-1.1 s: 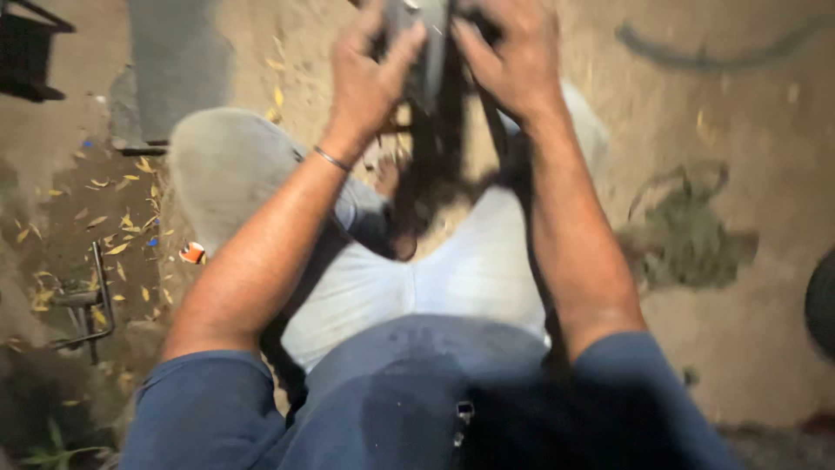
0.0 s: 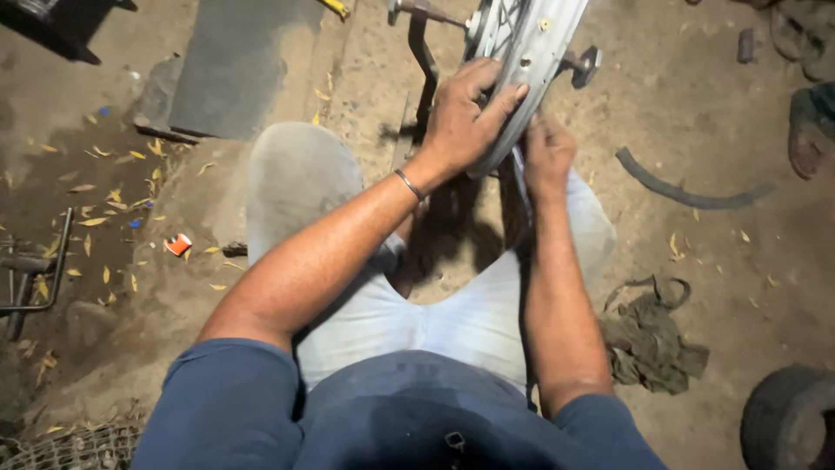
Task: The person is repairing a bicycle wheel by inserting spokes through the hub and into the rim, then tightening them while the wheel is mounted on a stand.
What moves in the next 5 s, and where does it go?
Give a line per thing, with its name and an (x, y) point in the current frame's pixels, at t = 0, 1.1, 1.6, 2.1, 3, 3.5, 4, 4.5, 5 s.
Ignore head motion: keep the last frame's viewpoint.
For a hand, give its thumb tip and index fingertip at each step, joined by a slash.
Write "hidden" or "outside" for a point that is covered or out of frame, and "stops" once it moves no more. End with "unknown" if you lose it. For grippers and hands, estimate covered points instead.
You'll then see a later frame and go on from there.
silver spoked wheel: (511, 39) (530, 35) (520, 35) (509, 49) (515, 32) (528, 32) (521, 28) (524, 21) (536, 8)
left hand: (518, 89)/(513, 79) (517, 106)/(517, 91) (517, 102)/(515, 84) (509, 99)/(504, 93) (509, 104)/(499, 76) (513, 115)/(498, 94) (510, 109)/(500, 99) (515, 112)/(504, 101) (518, 119)/(508, 105)
right hand: (523, 126)/(512, 126) (545, 110)/(548, 96) (546, 121)/(544, 116) (505, 125)/(493, 136) (537, 121)/(534, 112) (529, 122)/(524, 119) (527, 130)/(516, 127) (561, 70)/(536, 64) (629, 10)/outside

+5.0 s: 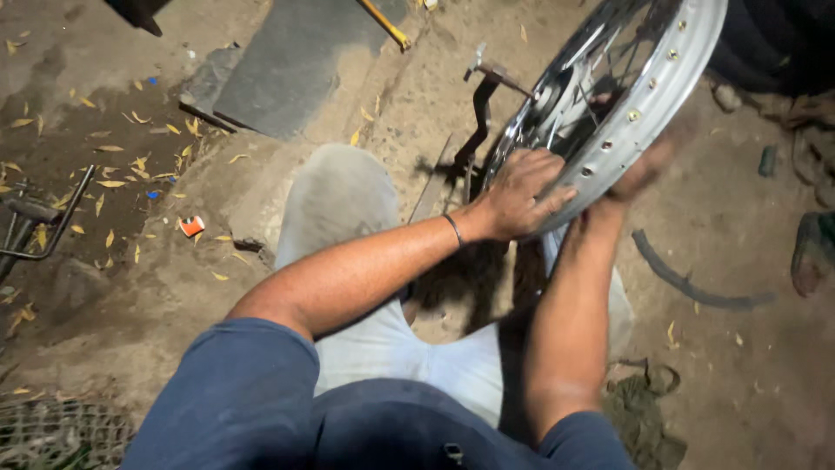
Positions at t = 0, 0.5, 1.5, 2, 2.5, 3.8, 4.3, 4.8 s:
silver spoked wheel: (611, 102) (602, 116) (601, 125) (590, 117) (586, 122) (592, 132) (584, 136) (582, 152)
small metal spoke wrench: hidden hidden hidden hidden hidden (607, 181) (540, 234) (538, 242)
left hand: (571, 192)/(563, 177) (571, 192)/(559, 174) (574, 191)/(559, 178) (577, 187)/(564, 174) (573, 184)/(560, 173) (567, 187)/(579, 162) stops
right hand: (695, 126)/(635, 82) (586, 168)/(609, 149) (579, 206)/(576, 188) (583, 213)/(570, 197) (626, 133)/(621, 123) (643, 166)/(629, 169) (570, 214)/(550, 222) (592, 201)/(569, 201)

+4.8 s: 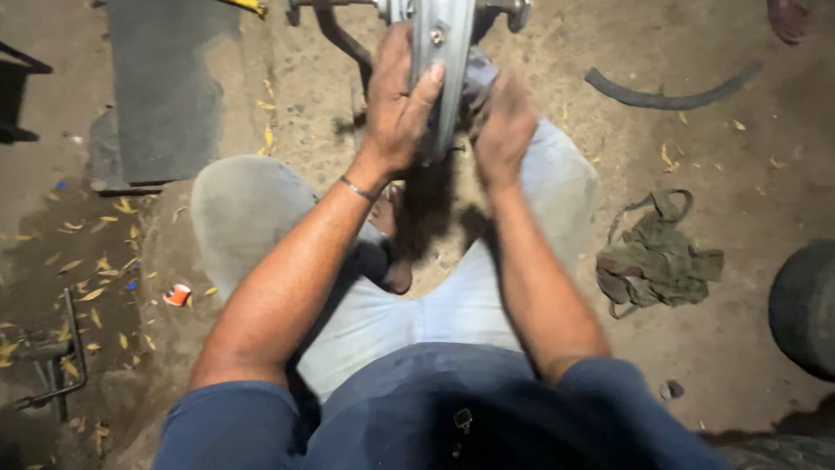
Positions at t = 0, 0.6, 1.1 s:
silver spoked wheel: (434, 26) (434, 18) outside
small metal spoke wrench: (465, 146) (473, 40) hidden
right hand: (492, 71)/(473, 85) outside/(482, 7) (461, 110)/(454, 129)

